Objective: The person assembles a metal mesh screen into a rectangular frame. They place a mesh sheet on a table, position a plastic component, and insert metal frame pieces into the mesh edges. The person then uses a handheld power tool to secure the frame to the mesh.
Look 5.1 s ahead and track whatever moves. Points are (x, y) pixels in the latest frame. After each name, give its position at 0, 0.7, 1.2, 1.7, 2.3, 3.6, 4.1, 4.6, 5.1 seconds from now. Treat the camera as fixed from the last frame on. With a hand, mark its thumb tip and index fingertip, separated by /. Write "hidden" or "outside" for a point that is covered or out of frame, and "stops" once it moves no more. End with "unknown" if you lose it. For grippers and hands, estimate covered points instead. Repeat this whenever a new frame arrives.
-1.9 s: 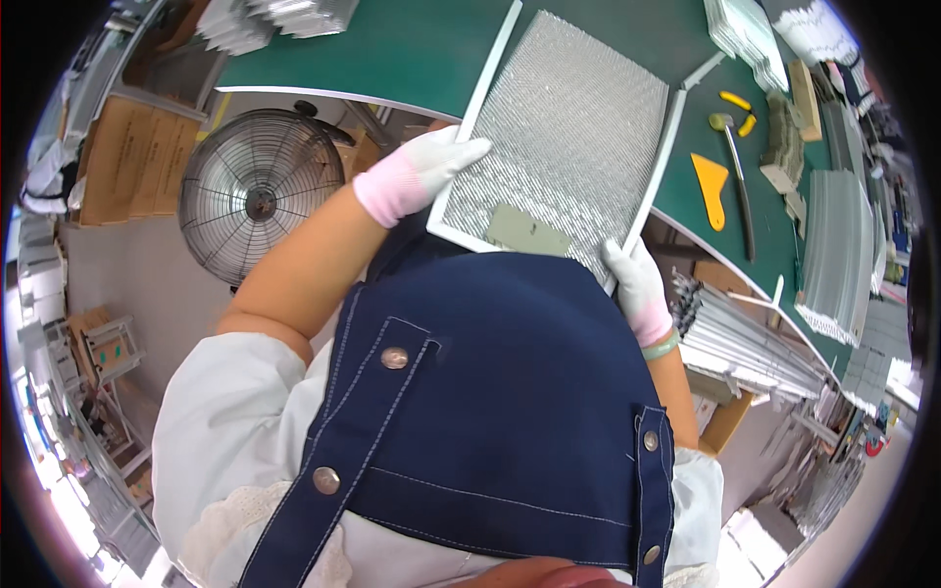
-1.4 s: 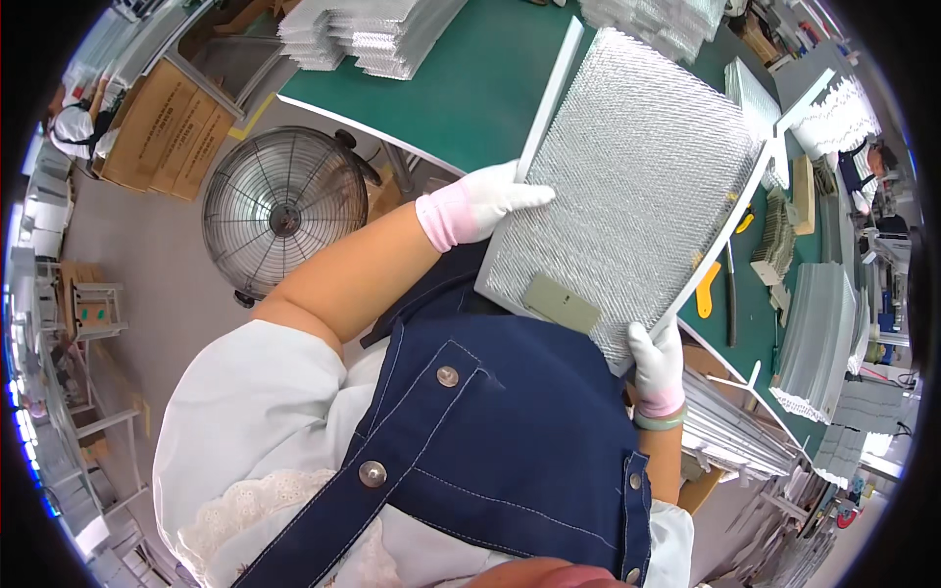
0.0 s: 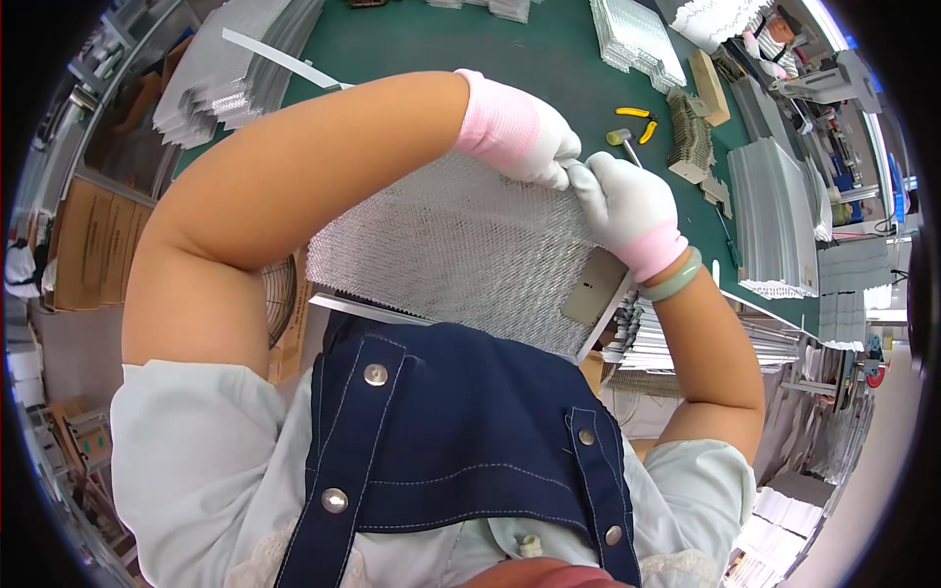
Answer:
metal mesh screen with frame: (463, 250) (474, 245) (472, 251) (473, 247) (473, 224) (461, 235) (441, 248) (449, 237) (447, 253)
left hand: (561, 186)/(541, 167) (527, 167)/(509, 162) (510, 152)/(486, 140) (527, 158)/(513, 157) (384, 169)/(373, 162) (487, 155)/(481, 134) (457, 149)/(435, 134) (419, 146)/(410, 142) (404, 162)/(388, 151)
right hand: (570, 172)/(596, 186) (561, 170)/(566, 176) (547, 164)/(573, 174) (537, 160)/(540, 161) (551, 158)/(559, 167) (536, 160)/(541, 167) (481, 146)/(516, 154) (471, 150)/(482, 156) (456, 162)/(492, 167)

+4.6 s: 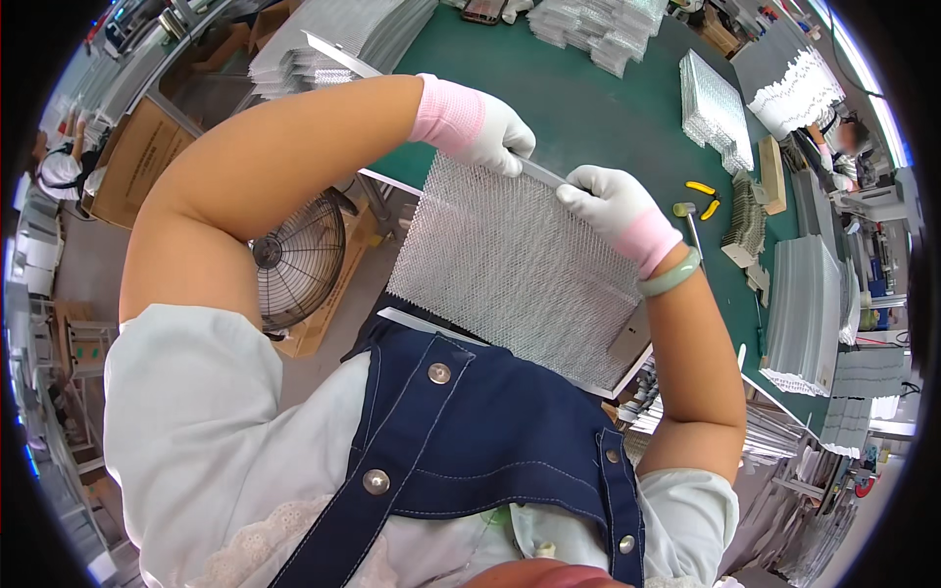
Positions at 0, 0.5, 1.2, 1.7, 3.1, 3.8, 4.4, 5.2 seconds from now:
metal mesh screen with frame: (518, 268) (511, 281) (516, 263) (564, 265) (490, 290) (483, 289) (477, 289) (480, 281)
left hand: (514, 175)/(504, 169) (494, 186)/(480, 170) (469, 157)/(449, 159) (459, 166)/(425, 143) (542, 184)/(540, 163) (525, 168)/(528, 160) (521, 181)/(511, 168) (553, 190)/(540, 185)
right hand: (559, 193)/(565, 200) (542, 200)/(570, 212) (533, 170)/(539, 183) (601, 190)/(606, 203) (564, 187)/(589, 182) (551, 169)/(573, 174) (544, 182)/(561, 181) (568, 202)/(575, 198)

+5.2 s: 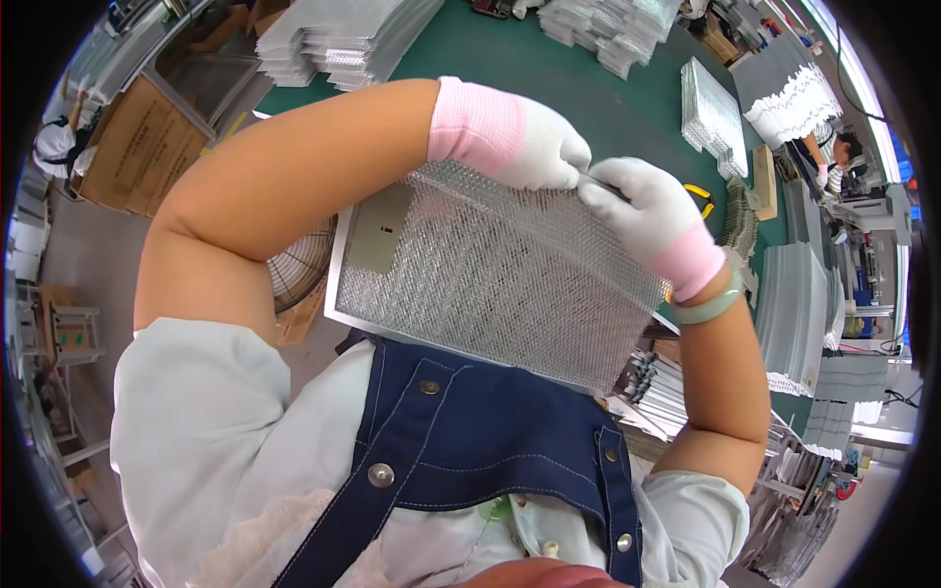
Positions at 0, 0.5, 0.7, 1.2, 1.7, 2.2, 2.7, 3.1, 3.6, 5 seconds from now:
metal mesh screen with frame: (493, 268) (500, 264) (499, 275) (501, 274) (498, 271) (497, 272) (520, 205) (676, 110) (671, 112) (669, 129)
left hand: (571, 182)/(554, 177) (600, 199)/(577, 194) (598, 212)/(576, 194) (584, 210)/(565, 191) (576, 210)/(553, 192) (605, 230)/(582, 214) (573, 128)/(559, 117) (631, 53)/(657, 45) (670, 59)/(688, 52) (606, 119)/(615, 113)
right hand: (584, 195)/(588, 192) (624, 213)/(619, 215) (615, 217)/(630, 204) (636, 236)/(647, 225) (649, 242)/(657, 232) (639, 247)/(655, 243) (701, 333)/(712, 286) (728, 191)/(733, 162) (715, 180)/(732, 151) (680, 200)/(694, 171)

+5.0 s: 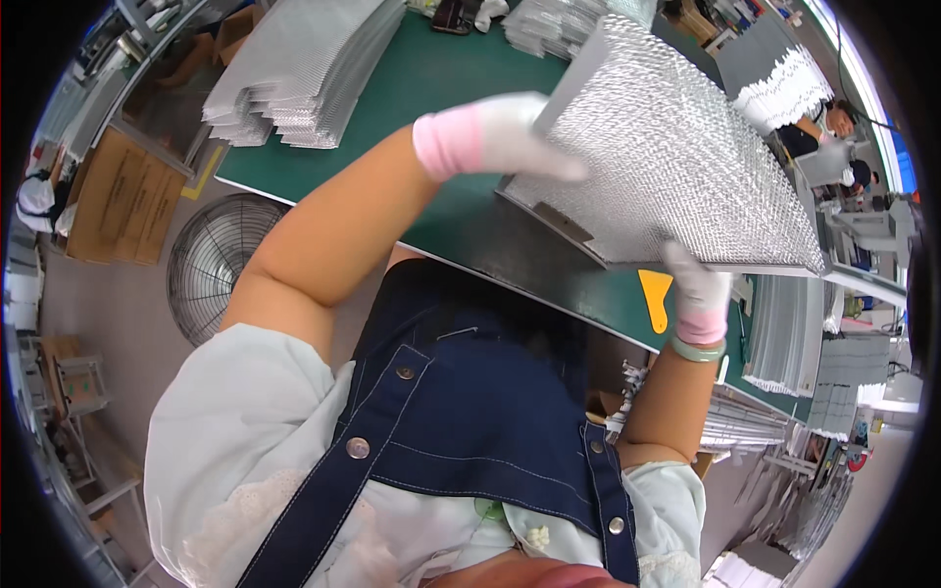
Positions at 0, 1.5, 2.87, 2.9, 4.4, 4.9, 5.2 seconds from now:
metal mesh screen with frame: (654, 169) (649, 176) (660, 140) (659, 137) (618, 274) (615, 276) (621, 283)
left hand: (582, 173)/(592, 159) (507, 223)/(533, 198) (652, 32)/(647, 29) (647, 28)/(642, 26) (642, 205)/(637, 189) (639, 185)/(627, 146) (652, 208)/(650, 171)
right hand: (666, 245)/(681, 207) (593, 270)/(597, 247) (765, 150)/(774, 135) (762, 143)/(773, 129) (708, 251)/(710, 216) (694, 262)/(694, 234) (696, 268)/(699, 242)

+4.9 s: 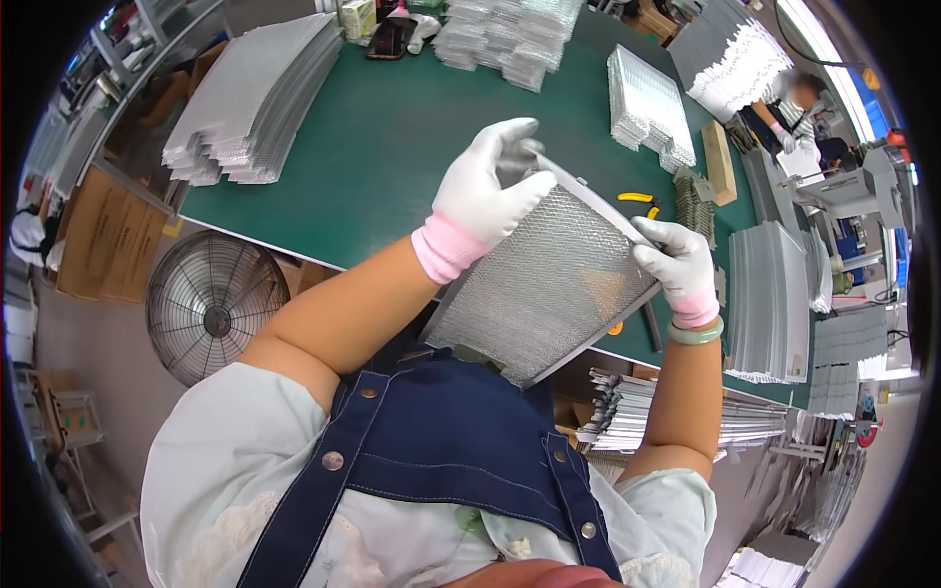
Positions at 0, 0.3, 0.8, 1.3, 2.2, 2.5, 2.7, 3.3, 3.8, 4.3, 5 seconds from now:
metal mesh screen with frame: (541, 276) (548, 283) (552, 287) (551, 292) (531, 298) (589, 274) (673, 244) (554, 160) (562, 152) stops
small mallet with black handle: (650, 316) (650, 316) (650, 316) (650, 316) (650, 316) (650, 316) (650, 316) (641, 261) (769, 295) (683, 254) (651, 295)
orange power screwdriver with gray screw feeder: (862, 188) (862, 188) (862, 188) (862, 188) (862, 188) (862, 188) (862, 188) (862, 188) (862, 188) (862, 188) (842, 113)
left hand: (547, 176)/(533, 139) (563, 197)/(554, 158) (553, 217)/(563, 169) (545, 225)/(554, 177) (524, 236)/(521, 166) (568, 247)/(576, 180) (694, 239)/(750, 193) (623, 284)/(623, 244) (624, 285)/(630, 233) (617, 293)/(622, 238) (635, 281)/(641, 243)
right hand: (635, 252)/(633, 222) (639, 259)/(640, 230) (646, 273)/(650, 245) (642, 279)/(645, 250) (562, 225)/(573, 198) (666, 242)/(683, 219) (731, 308)/(746, 277) (639, 269)/(646, 274) (757, 298)/(777, 264) (686, 279)/(692, 241) unknown

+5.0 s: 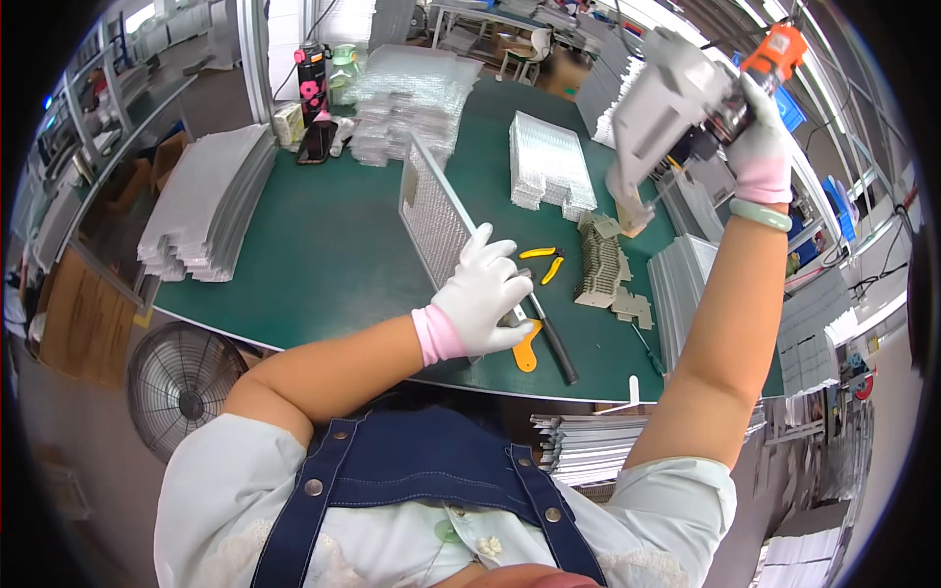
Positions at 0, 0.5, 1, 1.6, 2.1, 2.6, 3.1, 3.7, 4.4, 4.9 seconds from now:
metal mesh screen with frame: (445, 228) (452, 233) (452, 232) (453, 231) (445, 229) (408, 325) (416, 329) (477, 414) (514, 420) (535, 395)
orange power screwdriver with gray screw feeder: (698, 106) (632, 285) (638, 260) (586, 212) (614, 214) (642, 285) (656, 305) (664, 300) (602, 301) (632, 352)
left hand: (523, 327)/(522, 293) (538, 329)/(549, 290) (543, 328)/(551, 297) (538, 322)/(546, 286) (535, 328)/(542, 297) (386, 257)/(371, 246) (402, 250)/(394, 232) (440, 402)/(439, 386) (473, 410)/(473, 402) (507, 372)/(514, 361)
right hand: (746, 81)/(735, 69) (759, 158)/(738, 138) (752, 180)/(733, 187) (631, 134)/(612, 93) (646, 190)/(654, 175) (713, 229)/(710, 222) (697, 236)/(707, 236) (698, 254)/(708, 251) (679, 246)/(679, 234) (797, 271)/(789, 217)

